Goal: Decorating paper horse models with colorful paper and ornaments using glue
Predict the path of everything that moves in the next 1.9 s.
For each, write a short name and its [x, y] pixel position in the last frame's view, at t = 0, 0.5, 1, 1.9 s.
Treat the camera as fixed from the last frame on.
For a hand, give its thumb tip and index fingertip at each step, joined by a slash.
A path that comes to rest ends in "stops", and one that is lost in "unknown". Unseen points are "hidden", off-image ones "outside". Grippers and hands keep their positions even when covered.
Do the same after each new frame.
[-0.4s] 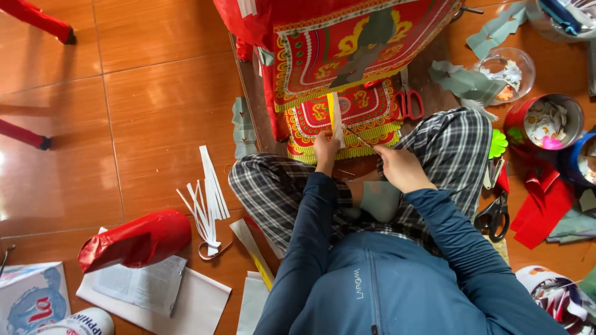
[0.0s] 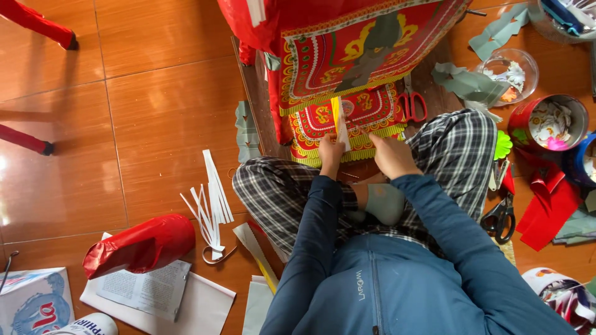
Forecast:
thin glue stick applicator: [361, 130] [357, 114] [354, 113] [345, 120]
right hand: [380, 147]/[366, 132] [379, 128]/[369, 121] [371, 131]/[359, 119] [364, 144]/[350, 130]

